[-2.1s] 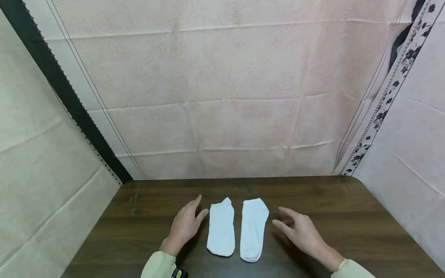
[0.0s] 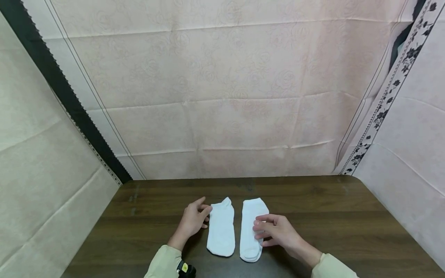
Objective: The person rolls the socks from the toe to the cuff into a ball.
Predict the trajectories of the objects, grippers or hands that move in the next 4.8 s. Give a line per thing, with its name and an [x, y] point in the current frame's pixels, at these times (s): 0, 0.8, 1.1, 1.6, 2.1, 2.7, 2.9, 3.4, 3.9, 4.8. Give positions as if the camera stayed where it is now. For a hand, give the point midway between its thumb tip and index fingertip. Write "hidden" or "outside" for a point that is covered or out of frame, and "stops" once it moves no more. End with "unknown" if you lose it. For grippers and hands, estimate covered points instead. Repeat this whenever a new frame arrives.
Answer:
right hand: [253, 221] [243, 226] [241, 226] [238, 230] [234, 230] [230, 235] [230, 237] [230, 239] [230, 239] [230, 236]

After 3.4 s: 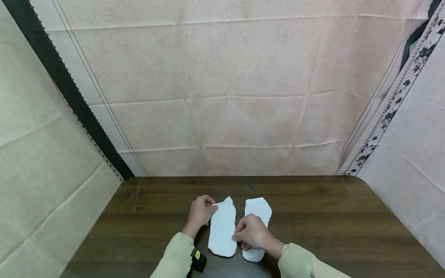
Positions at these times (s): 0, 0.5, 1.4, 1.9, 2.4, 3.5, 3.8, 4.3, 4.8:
white ankle sock: [223, 227] [223, 228] [225, 227] [227, 225] [231, 224] [243, 224] [245, 225] [251, 225] [255, 225]
left hand: [215, 206] [215, 206] [215, 201] [218, 198] [221, 197] [232, 197] [235, 197] [241, 197] [245, 197]
right hand: [232, 238] [232, 239] [232, 235] [235, 232] [239, 231] [252, 232] [255, 232] [260, 233] [264, 233]

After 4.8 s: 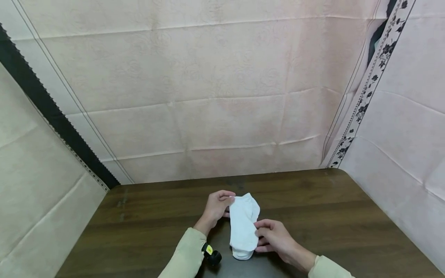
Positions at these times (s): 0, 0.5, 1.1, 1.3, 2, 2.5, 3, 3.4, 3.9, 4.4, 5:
left hand: [232, 196] [235, 197] [235, 201] [236, 202] [234, 203] [235, 205] [235, 212] [238, 239] [239, 252] stops
right hand: [252, 231] [254, 232] [252, 231] [251, 232] [251, 236] [249, 237] [253, 233] [247, 244] [245, 254] stops

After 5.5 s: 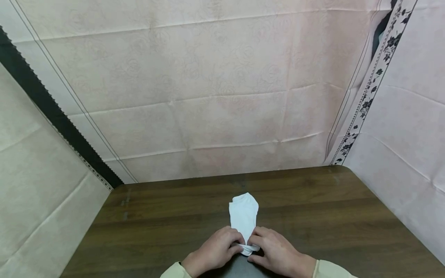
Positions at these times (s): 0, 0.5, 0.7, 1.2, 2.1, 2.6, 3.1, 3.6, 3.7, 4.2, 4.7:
right hand: [247, 255] [244, 250] [244, 250] [245, 249] [243, 249] [245, 251] [245, 248] [246, 246] [246, 245] [245, 245] [244, 248]

